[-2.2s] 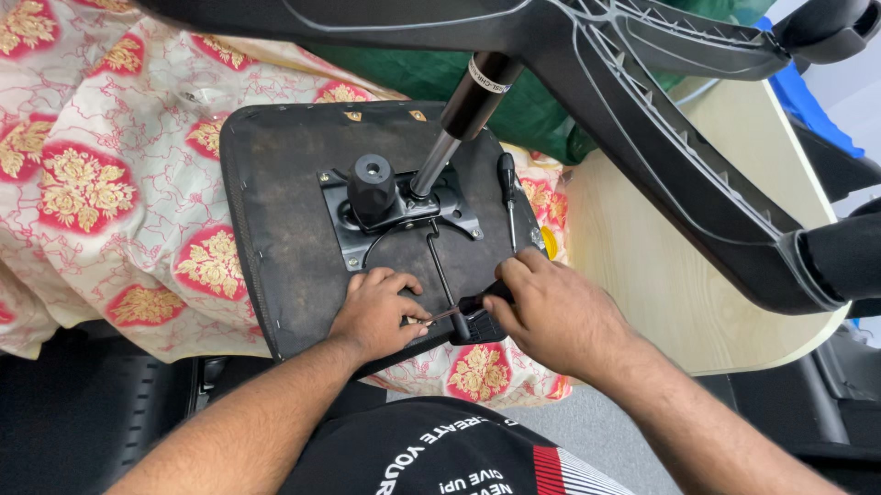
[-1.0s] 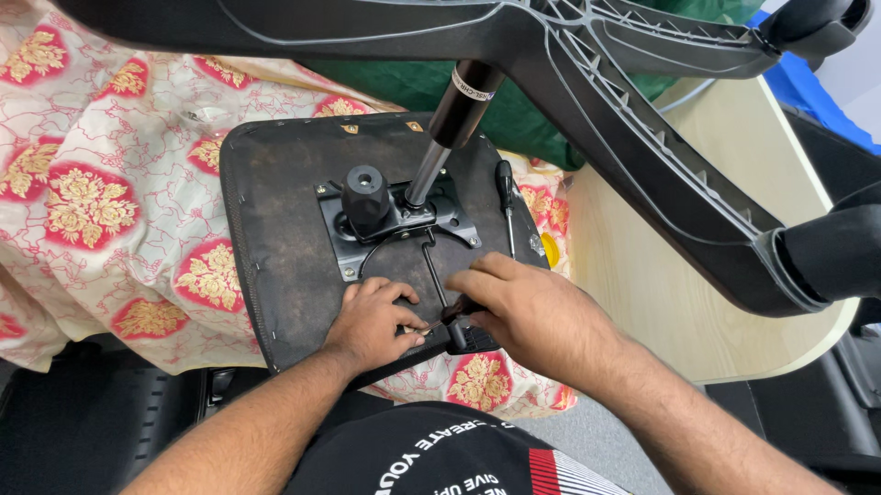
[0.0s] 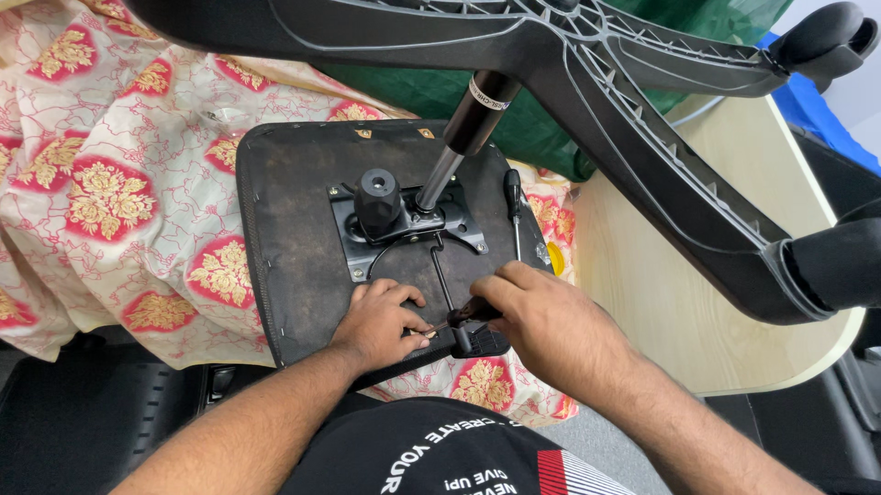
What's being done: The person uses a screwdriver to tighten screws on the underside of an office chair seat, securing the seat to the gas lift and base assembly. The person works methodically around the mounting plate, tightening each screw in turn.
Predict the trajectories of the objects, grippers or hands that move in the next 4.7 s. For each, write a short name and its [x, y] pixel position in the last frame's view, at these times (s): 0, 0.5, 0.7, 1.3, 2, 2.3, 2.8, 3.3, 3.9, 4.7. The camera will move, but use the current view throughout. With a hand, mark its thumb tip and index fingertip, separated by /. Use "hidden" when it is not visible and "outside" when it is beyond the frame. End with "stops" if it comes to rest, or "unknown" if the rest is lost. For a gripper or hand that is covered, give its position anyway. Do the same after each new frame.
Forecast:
black-handled screwdriver: [475, 309] [468, 306] [474, 318] [477, 305] [486, 298] [489, 309] [481, 311] [482, 310] [487, 317] [490, 320]
small metal screw: [425, 334] [427, 332] [427, 332] [426, 330] [432, 329] [427, 327] [422, 326] [417, 313] [439, 333] [443, 341]
left hand: [427, 344]/[429, 332] [428, 343]/[431, 329] [428, 341]/[431, 331] [428, 338]/[431, 329] [428, 333]/[436, 327] [423, 336]/[432, 327] [411, 342]/[428, 325] [404, 355]/[434, 317] [406, 413]/[440, 326] [416, 405]/[435, 335]
right hand: [493, 325]/[480, 295] [471, 318]/[462, 285] [480, 335]/[474, 312] [488, 321]/[481, 293] [496, 307]/[499, 281] [487, 321]/[507, 296] [482, 315]/[513, 321] [484, 309]/[515, 314] [485, 324]/[502, 308] [483, 336]/[502, 308]

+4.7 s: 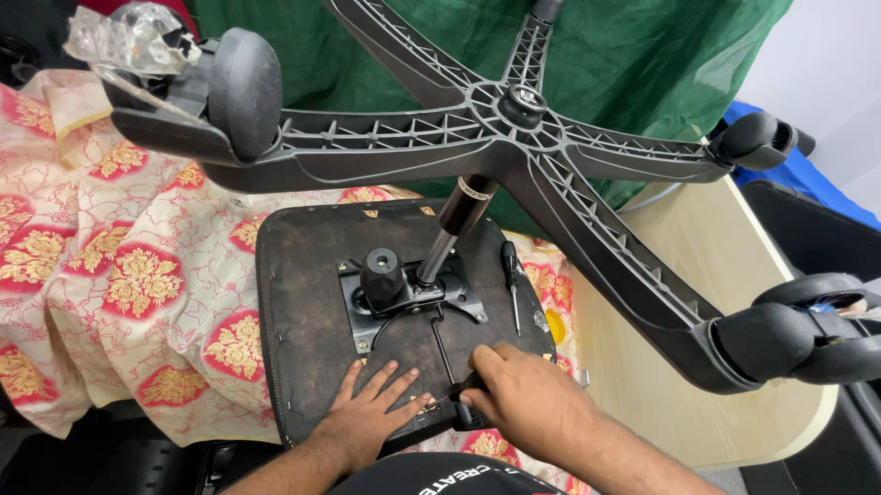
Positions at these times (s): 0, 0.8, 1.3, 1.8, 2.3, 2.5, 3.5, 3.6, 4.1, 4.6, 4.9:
black-handled screwdriver: [471, 384] [469, 363] [436, 371] [429, 370] [434, 360] [430, 363] [503, 382] [535, 388] [566, 401] [550, 371] [560, 363]
small metal screw: hidden hidden hidden hidden hidden hidden [309, 279] [349, 317] [479, 353] stops
left hand: [406, 469]/[424, 396] [374, 440]/[385, 416] [228, 299]/[223, 274] [235, 231]/[247, 211] [234, 238]/[250, 230] [237, 233]/[236, 227] [311, 283]/[310, 271] [351, 321]/[348, 307] [473, 355]/[483, 349] [472, 346]/[483, 347] [474, 355]/[482, 350]
right hand: [464, 399]/[481, 371] [463, 362]/[477, 358] [438, 384]/[431, 358] [431, 385]/[439, 358] [436, 371]/[448, 350] [435, 372]/[443, 353] [510, 392]/[515, 367] [542, 395]/[551, 374] [580, 411]/[590, 392] [563, 387]/[581, 298] [577, 371]/[603, 293]

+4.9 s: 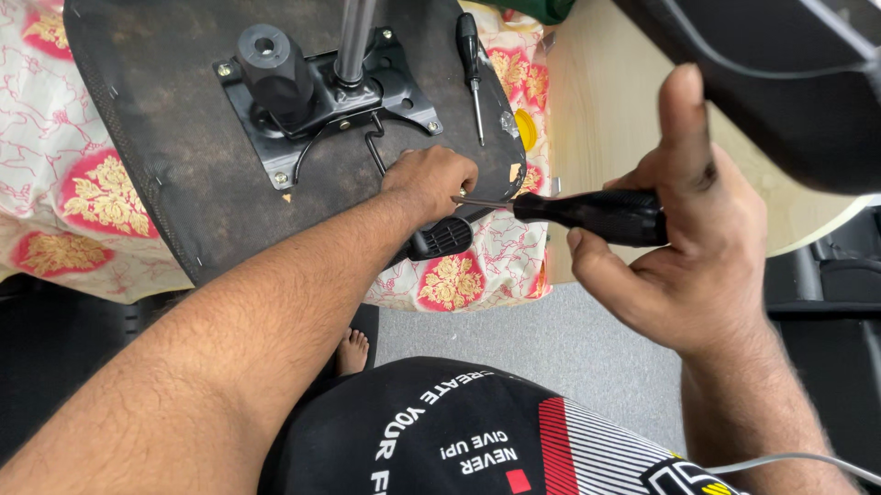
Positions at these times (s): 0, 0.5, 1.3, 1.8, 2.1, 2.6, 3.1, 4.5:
black-handled screwdriver: [578, 213] [597, 191] [562, 171] [560, 167] [555, 162] [534, 153] [536, 160] [525, 152]
left hand: [451, 201]/[462, 193] [456, 199]/[465, 195] [458, 211]/[460, 200] [456, 210]/[456, 203] [454, 208]/[458, 202] [453, 209]/[457, 199] [455, 218]/[455, 204] [458, 226]/[450, 212]
right hand: [599, 219]/[691, 69] [610, 193]/[636, 116] [561, 173]/[601, 134] [547, 159]/[597, 132] [537, 157]/[589, 124] [543, 152]/[560, 105] [518, 137]/[551, 123] [543, 145]/[534, 98]

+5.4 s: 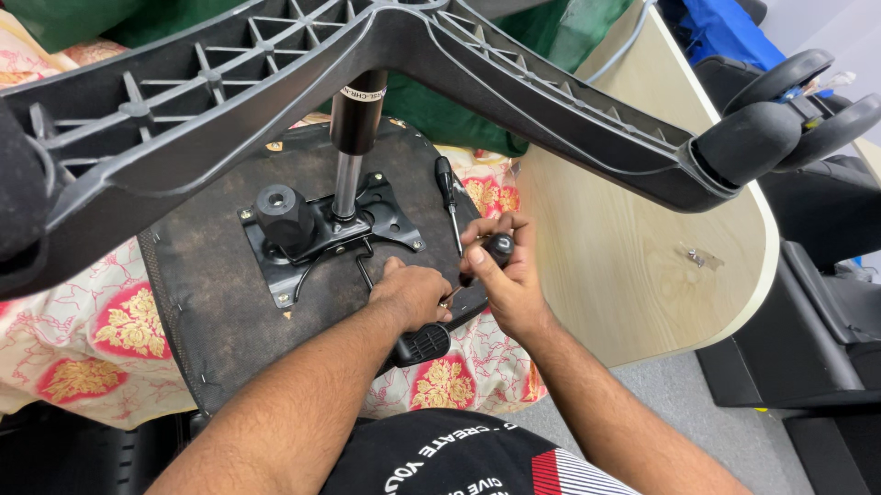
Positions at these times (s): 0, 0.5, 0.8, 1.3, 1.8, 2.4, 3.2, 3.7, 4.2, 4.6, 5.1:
right hand: [479, 249]/[489, 222] [480, 249]/[475, 225] [481, 254]/[485, 228] [480, 253]/[490, 231] [470, 249]/[477, 227] [484, 252]/[470, 225] [469, 248]/[478, 225] [468, 245]/[480, 220] [463, 245]/[469, 219] [464, 241]/[484, 224] [458, 249]/[468, 225]

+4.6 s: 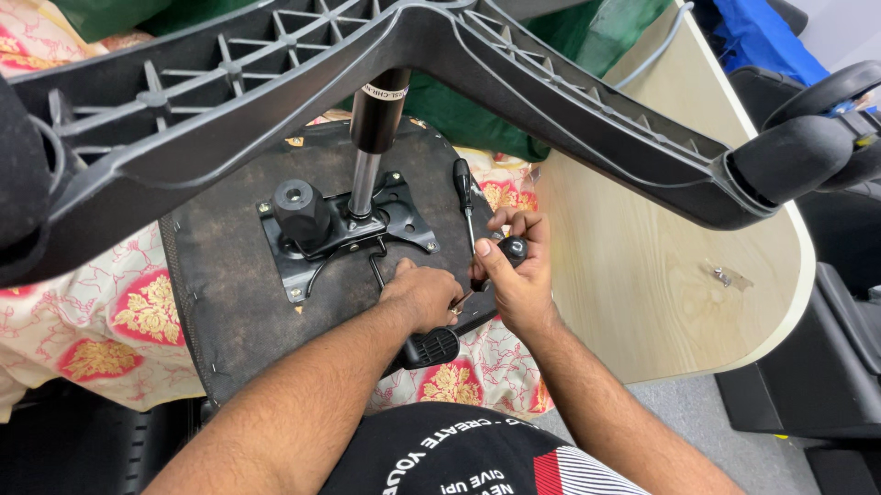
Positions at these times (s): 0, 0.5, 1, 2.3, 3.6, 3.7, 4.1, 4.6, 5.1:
right hand: [484, 243]/[506, 227] [478, 251]/[489, 227] [493, 254]/[504, 227] [479, 258]/[491, 231] [494, 265]/[490, 239] [489, 258]/[498, 238] [503, 263]/[500, 227] [493, 259]/[484, 226] [496, 258]/[476, 228]

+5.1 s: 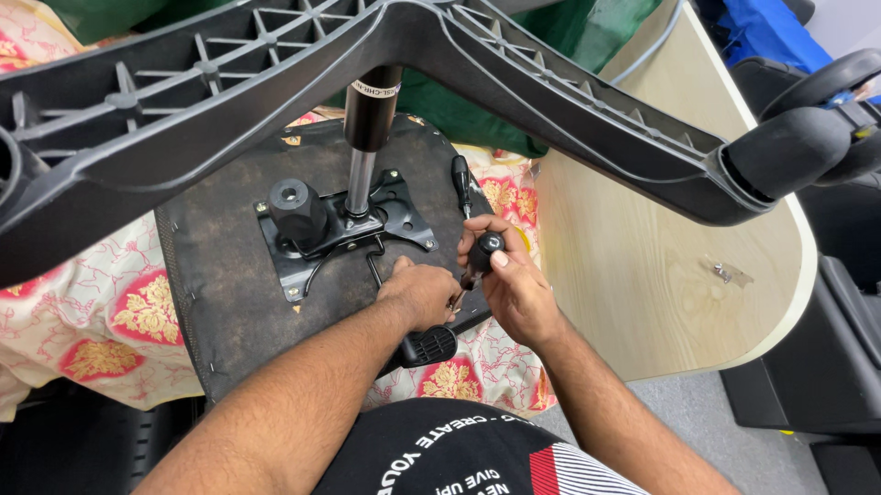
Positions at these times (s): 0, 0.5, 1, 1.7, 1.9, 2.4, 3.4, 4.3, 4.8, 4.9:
black-handled screwdriver: [478, 260] [492, 266] [488, 259] [484, 262] [497, 266] [496, 263] [499, 266] [484, 267] [497, 271] [501, 271]
right hand: [494, 256]/[474, 226] [491, 259]/[498, 231] [491, 254]/[490, 219] [501, 261]/[497, 229] [493, 255]/[505, 231] [497, 251]/[498, 222] [495, 251]/[506, 226] [505, 257]/[492, 223] [522, 268]/[505, 234] [517, 270]/[511, 241]

